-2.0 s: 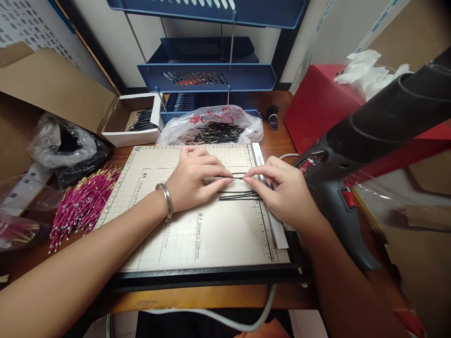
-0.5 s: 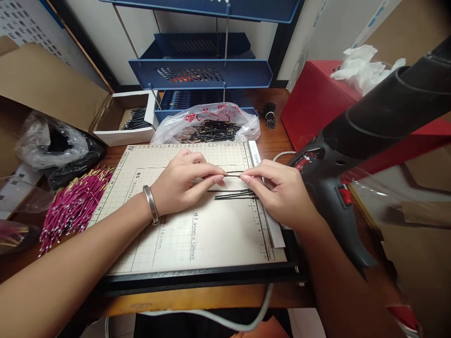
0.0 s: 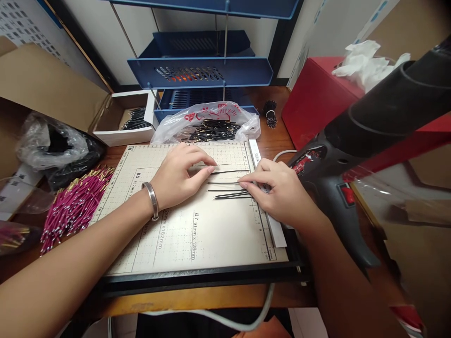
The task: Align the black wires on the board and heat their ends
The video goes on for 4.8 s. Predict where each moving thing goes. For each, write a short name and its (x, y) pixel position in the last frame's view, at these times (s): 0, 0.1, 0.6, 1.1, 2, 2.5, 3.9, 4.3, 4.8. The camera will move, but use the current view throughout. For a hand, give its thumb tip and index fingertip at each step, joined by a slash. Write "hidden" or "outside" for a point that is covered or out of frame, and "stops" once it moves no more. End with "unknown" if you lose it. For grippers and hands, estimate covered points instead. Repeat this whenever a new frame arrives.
left hand: (213, 167)/(213, 170) (215, 168)/(214, 170) (221, 174)/(215, 178) (216, 169)/(212, 177) (216, 165)/(214, 169) (224, 171)/(223, 174) (230, 180)/(235, 183) (232, 180)/(234, 182) (231, 180)/(237, 180)
right hand: (245, 181)/(239, 185) (245, 181)/(240, 185) (248, 176)/(242, 181) (246, 181)/(239, 186) (249, 175)/(243, 177) (248, 171)/(242, 178) (246, 178)/(240, 176) (245, 178)/(240, 181) (251, 176)/(246, 179)

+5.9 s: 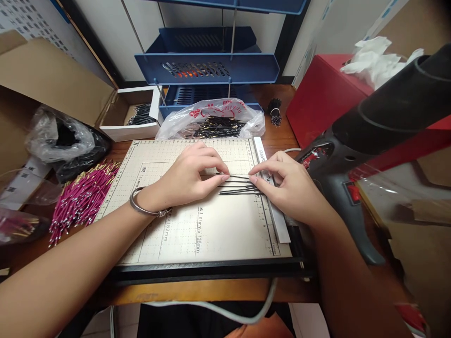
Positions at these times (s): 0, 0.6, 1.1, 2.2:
right hand: (251, 177)/(248, 177) (256, 180)/(249, 178) (254, 178)/(251, 183) (256, 180)/(256, 185)

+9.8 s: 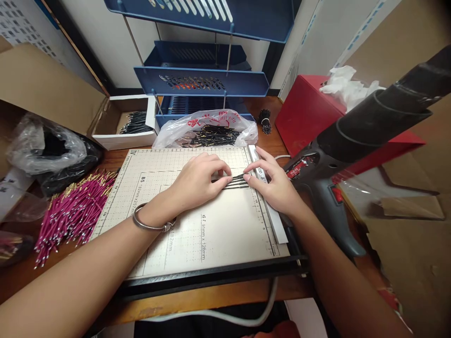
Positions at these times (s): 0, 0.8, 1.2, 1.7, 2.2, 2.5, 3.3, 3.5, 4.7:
right hand: (244, 177)/(243, 175) (244, 178)/(244, 173) (241, 186)/(240, 166) (246, 183)/(241, 165) (241, 180)/(242, 163) (243, 174)/(244, 162) (246, 173)/(247, 169) (246, 171)/(247, 166) (247, 178)/(244, 171)

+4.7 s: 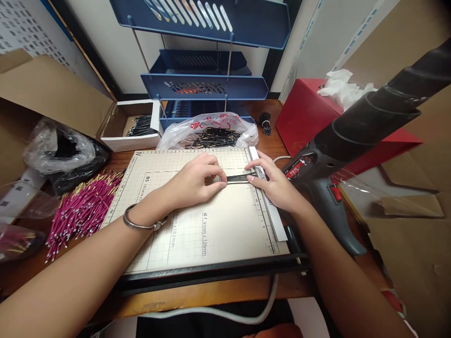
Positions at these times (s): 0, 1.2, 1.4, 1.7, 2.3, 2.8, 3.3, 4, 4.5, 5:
left hand: (225, 181)/(225, 186) (221, 176)/(226, 177) (222, 177)/(227, 179) (219, 176)/(227, 179) (216, 179)/(229, 179) (216, 179)/(232, 173) (215, 176)/(233, 167) (217, 177)/(232, 162) (218, 179)/(234, 163) (241, 203)/(240, 174)

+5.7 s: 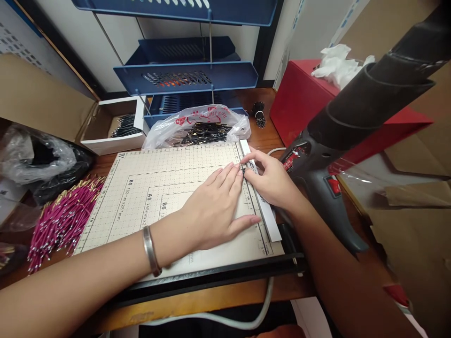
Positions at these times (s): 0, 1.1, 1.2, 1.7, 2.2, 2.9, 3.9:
bunch of black wires: (243, 168) hidden hidden hidden (236, 174) (230, 180) (230, 180)
thin black wire: hidden hidden hidden hidden hidden (232, 170) (231, 150)
left hand: (263, 218)/(242, 173) (260, 214)/(242, 173) (260, 215)/(242, 173) (255, 193)/(248, 166) (232, 169)/(232, 173) (223, 169)/(225, 173) (224, 150)/(226, 153)
right hand: (246, 171)/(242, 166) (241, 166)/(246, 149) (242, 166)/(246, 149) (247, 157)/(247, 146) (244, 159)/(247, 141) (240, 150)/(245, 131) (235, 149)/(233, 138)

